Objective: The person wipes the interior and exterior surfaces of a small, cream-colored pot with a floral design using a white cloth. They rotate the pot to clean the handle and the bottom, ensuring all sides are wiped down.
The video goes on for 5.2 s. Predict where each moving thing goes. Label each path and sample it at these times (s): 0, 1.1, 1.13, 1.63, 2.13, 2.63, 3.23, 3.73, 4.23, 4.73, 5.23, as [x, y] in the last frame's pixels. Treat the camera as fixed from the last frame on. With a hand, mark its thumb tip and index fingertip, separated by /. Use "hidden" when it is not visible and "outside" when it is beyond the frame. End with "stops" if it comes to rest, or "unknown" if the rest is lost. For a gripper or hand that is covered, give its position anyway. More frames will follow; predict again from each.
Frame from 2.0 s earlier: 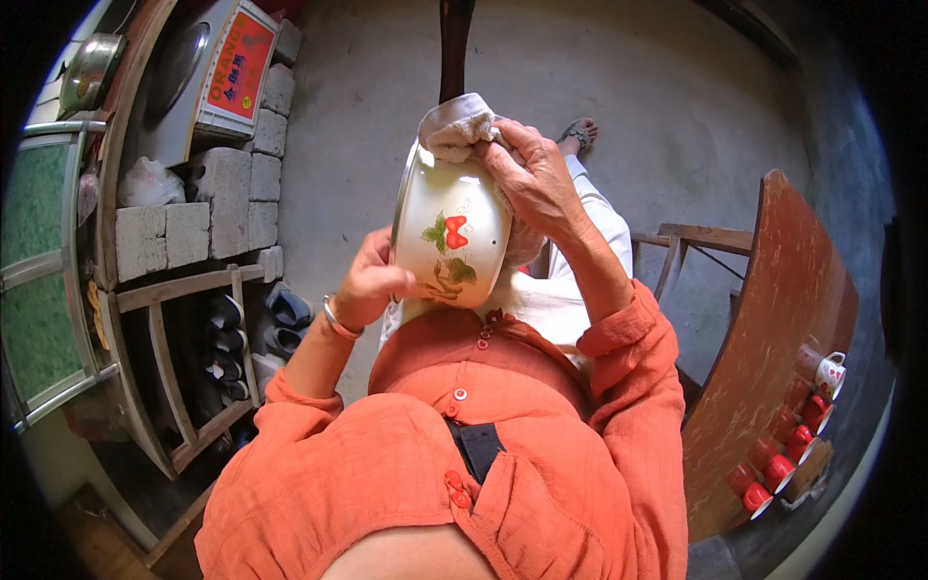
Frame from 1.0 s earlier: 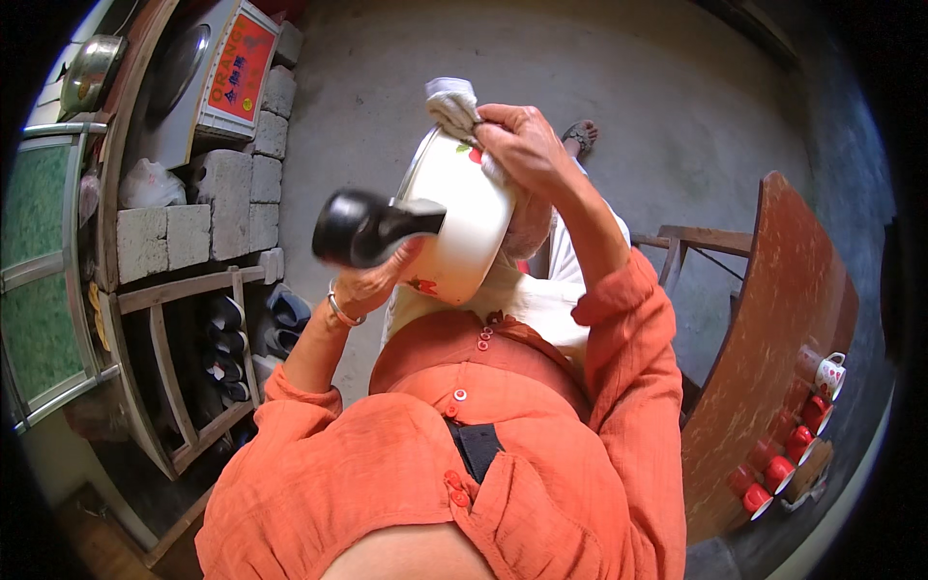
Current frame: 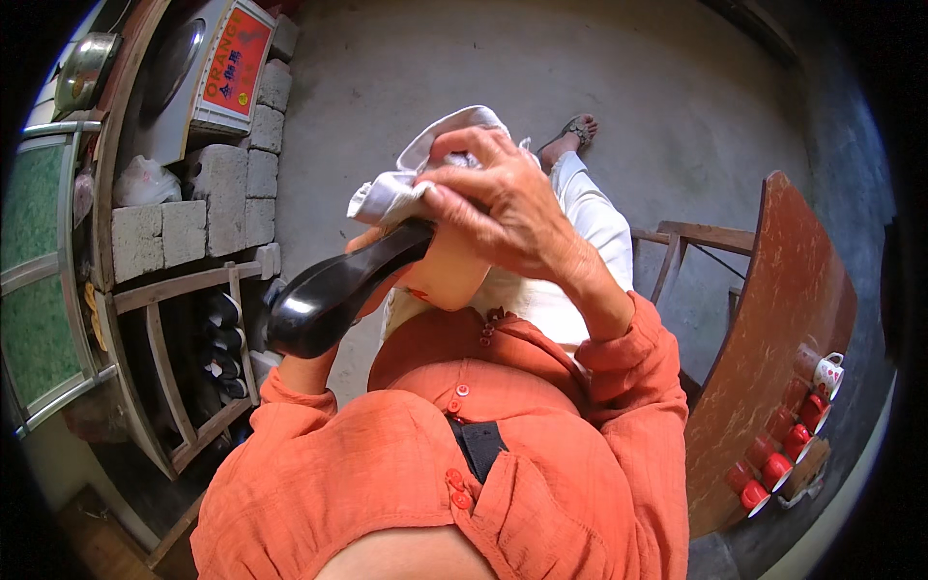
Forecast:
cream floral saucepan with black handle: [447, 264] [435, 242] [434, 244] [437, 231] [425, 264] [437, 221] [453, 224] [447, 233] [440, 218] [450, 237] [435, 260]
white cloth: [413, 177] [427, 135] [421, 137] [422, 144] [410, 185] [441, 114] [475, 117] [449, 136] [466, 116] [455, 142] [428, 179]
left hand: [403, 259]/[410, 231] [397, 215]/[425, 202] [399, 217]/[426, 200] [398, 249]/[416, 231] [398, 254]/[410, 235] [404, 206]/[423, 197] [397, 237]/[417, 234] [397, 239]/[416, 232] [403, 195]/[414, 201] [413, 229]/[417, 234] [407, 228]/[414, 231]
right hand: [433, 197]/[429, 180] [458, 151]/[448, 143] [455, 157]/[447, 146] [449, 170]/[440, 145] [426, 217]/[425, 187] [469, 133]/[457, 121] [489, 140]/[474, 130] [476, 167]/[461, 145] [488, 140]/[471, 131] [483, 172]/[473, 145] [460, 203]/[454, 173]

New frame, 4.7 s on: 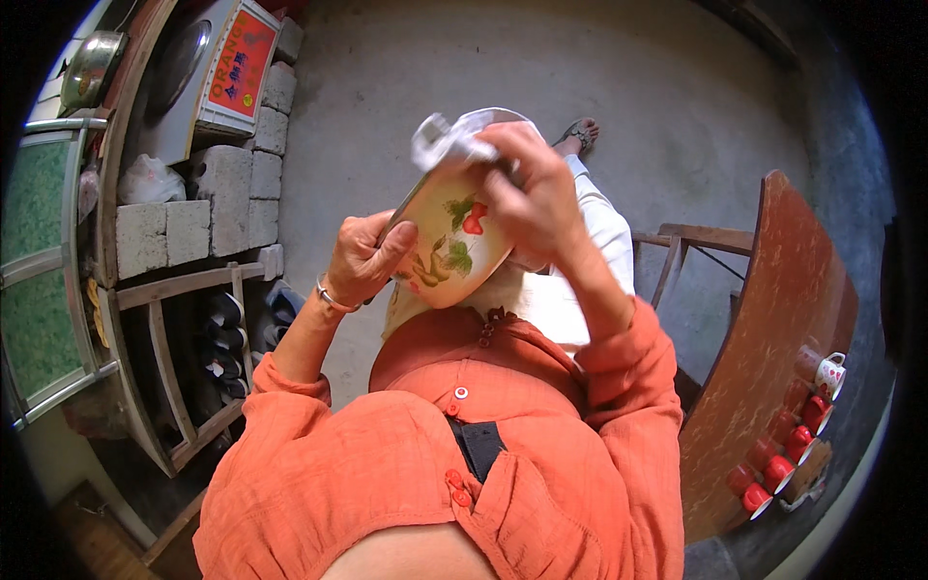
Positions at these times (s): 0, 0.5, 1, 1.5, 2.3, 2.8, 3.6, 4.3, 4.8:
cream floral saucepan with black handle: [450, 235] [435, 258] [444, 221] [445, 252] [458, 218] [463, 224] [443, 258] [465, 234] [449, 262]
white cloth: [454, 142] [427, 177] [486, 124] [443, 194] [465, 127] [470, 123] [430, 166] [463, 121] [438, 185]
left hand: [413, 227]/[417, 232] [407, 226]/[415, 230] [394, 227]/[411, 205] [434, 228]/[435, 227] [432, 247]/[431, 248] [432, 253]/[467, 208] [410, 296]/[434, 283] [426, 271]/[463, 222] [419, 280]/[449, 238]
right hand: [481, 171]/[471, 145] [458, 201]/[453, 171] [494, 139]/[478, 137] [461, 226]/[461, 194] [492, 153]/[478, 133] [488, 156]/[480, 140] [462, 195]/[454, 165] [483, 140]/[475, 143] [455, 219]/[452, 180]

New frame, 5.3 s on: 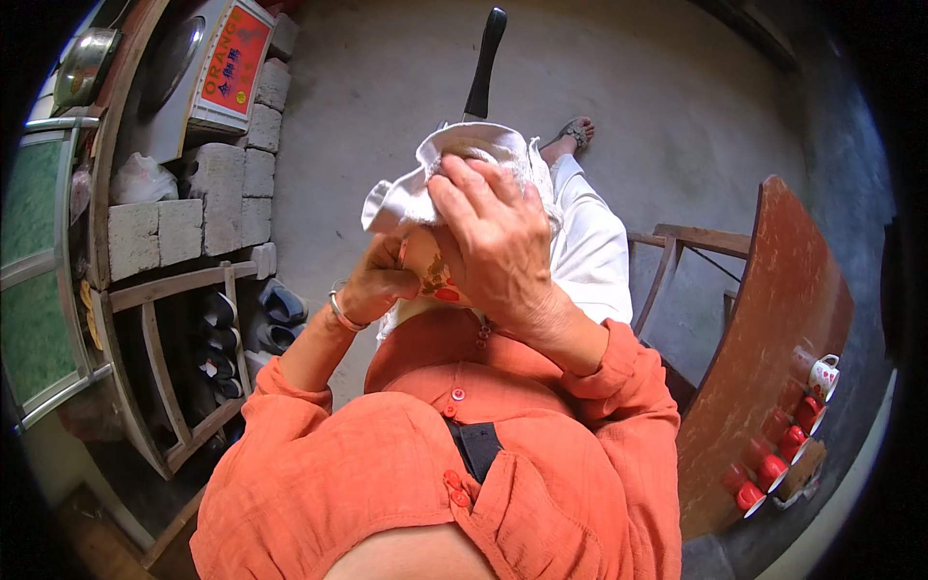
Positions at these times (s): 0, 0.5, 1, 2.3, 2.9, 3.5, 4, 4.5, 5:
cream floral saucepan with black handle: [435, 264] [456, 233] [471, 214] [471, 225] [433, 219] [430, 251] [431, 259] [439, 225] [447, 252]
white cloth: [423, 181] [435, 120] [496, 159] [509, 108] [449, 117] [432, 158] [428, 161] [468, 118] [459, 179]
left hand: [413, 288]/[441, 255] [406, 287]/[435, 248] [433, 250]/[468, 204] [436, 220]/[453, 215] [374, 228]/[399, 209] [413, 206]/[430, 197] [416, 212]/[428, 205] [398, 259]/[416, 235] [440, 238]/[453, 219]
right hand: [447, 205]/[443, 177] [458, 136]/[451, 134] [511, 185]/[509, 159] [510, 133]/[497, 132] [475, 140]/[450, 126] [444, 203]/[434, 172] [447, 196]/[446, 165] [494, 139]/[473, 130] [477, 219]/[471, 173]

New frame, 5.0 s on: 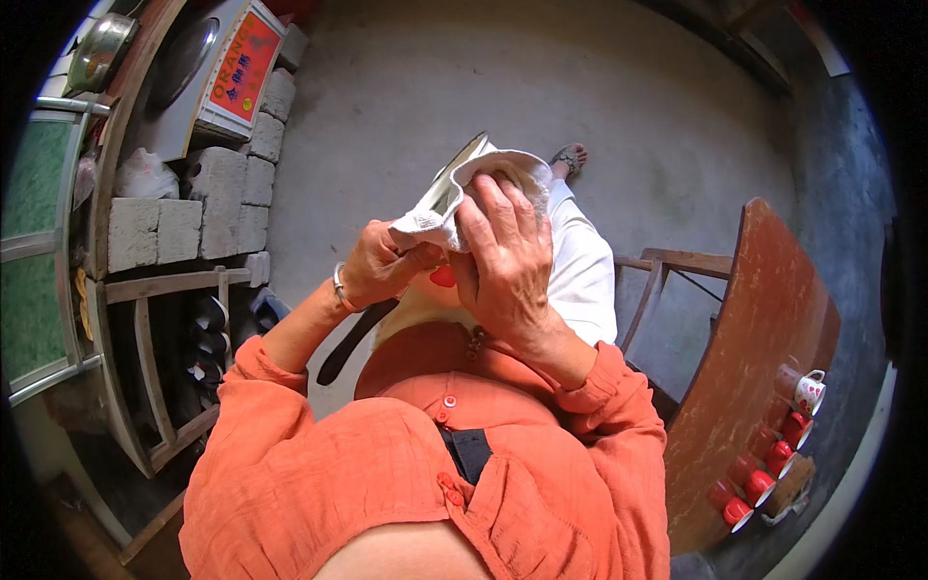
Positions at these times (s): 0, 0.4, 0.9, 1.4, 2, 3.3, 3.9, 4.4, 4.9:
cream floral saucepan with black handle: [442, 264] [458, 242] [459, 239] [429, 293] [438, 282] [436, 233] [418, 174] [427, 176] [428, 179]
white cloth: [457, 196] [474, 142] [481, 138] [438, 204] [446, 192] [471, 158] [463, 212] [490, 197] [504, 137]
left hand: [436, 250]/[449, 234] [429, 255]/[438, 251] [418, 280]/[428, 265] [427, 255]/[434, 244] [424, 282]/[418, 281] [412, 214]/[424, 220] [390, 130]/[412, 143] [403, 127]/[423, 141] [407, 131]/[425, 146]
right hand: [471, 234]/[468, 191] [493, 169]/[488, 153] [494, 156]/[483, 155] [459, 227]/[462, 186] [475, 210]/[487, 180] [480, 184]/[473, 164] [429, 228]/[449, 180] [478, 198]/[484, 175] [507, 133]/[476, 134]

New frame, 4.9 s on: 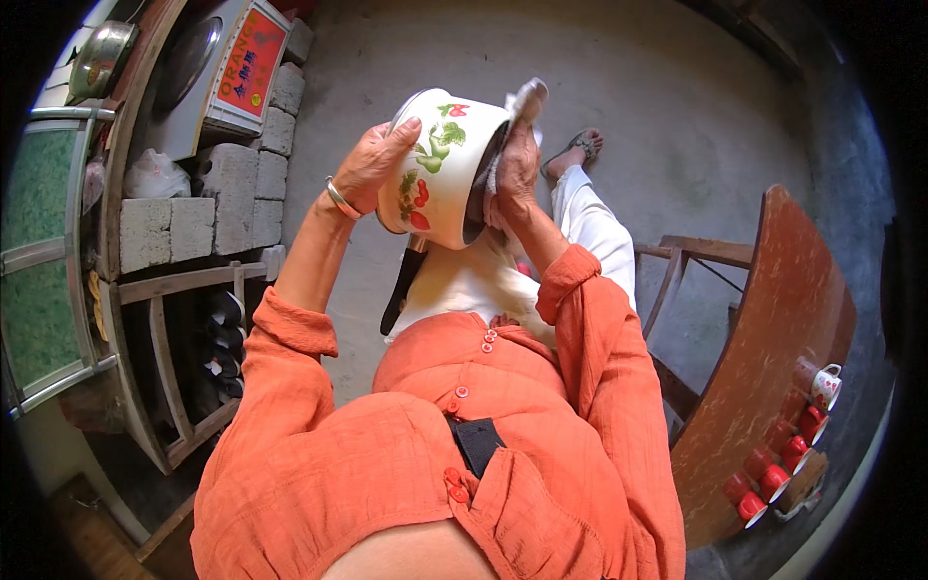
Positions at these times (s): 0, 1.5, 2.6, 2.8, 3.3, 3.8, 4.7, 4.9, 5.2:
cream floral saucepan with black handle: [442, 168] [450, 246] [437, 280] [443, 285] [435, 259] [399, 279] stops
white cloth: [519, 123] [515, 134] [469, 224] [489, 229] [488, 274] [463, 353] [482, 339] [471, 248] [481, 342]
left hand: [419, 120]/[438, 135] [453, 286]/[415, 260] [454, 307]/[416, 261] [472, 295]/[450, 248] [463, 277]/[443, 226] [413, 300]/[404, 241] [443, 288]/[466, 221] [444, 291]/[499, 185] [431, 281]/[427, 153]
right hand: [522, 119]/[489, 121] [556, 111]/[493, 96] [455, 282]/[466, 246] [454, 287]/[450, 249] [456, 225]/[426, 222] [412, 328]/[395, 315] [425, 301]/[412, 305] [441, 220]/[408, 216] [439, 330]/[418, 309]

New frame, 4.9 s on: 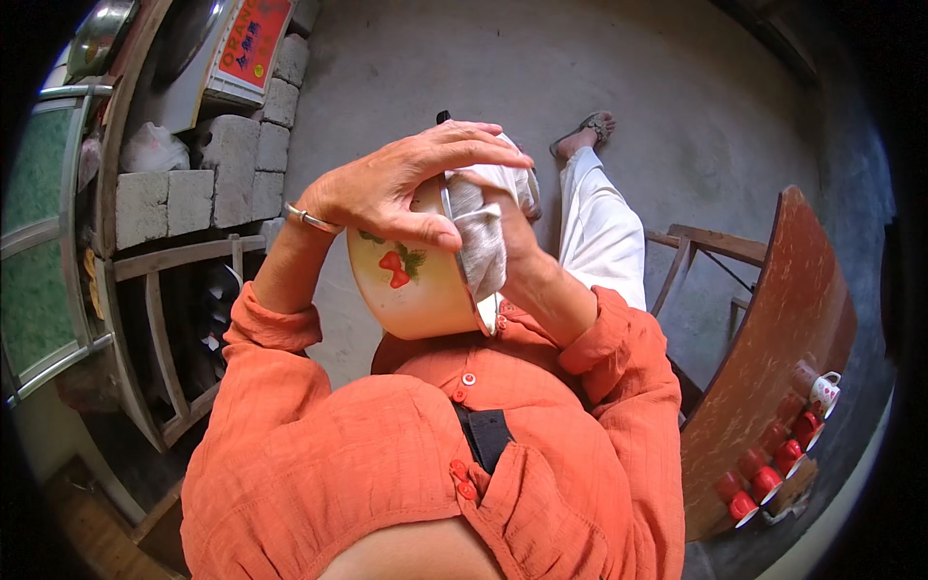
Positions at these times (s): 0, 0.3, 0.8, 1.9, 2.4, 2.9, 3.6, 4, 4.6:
white cloth: [481, 225] [486, 324] [480, 278] hidden [454, 232] [490, 320] [484, 317] [480, 319] hidden
left hand: [453, 269]/[515, 160] [439, 258]/[439, 123] [442, 293]/[474, 123] [450, 272]/[480, 120] [436, 270]/[472, 121] [442, 271]/[473, 125] [448, 262]/[472, 122] [457, 261]/[482, 122] [460, 268]/[489, 123]
right hand: [451, 193]/[416, 189] [443, 309]/[422, 286] [433, 223]/[412, 220] [432, 225]/[431, 209] [416, 284]/[408, 270] [427, 297]/[421, 286] [429, 289]/[427, 276] [411, 212]/[410, 186] [425, 211]/[422, 195]

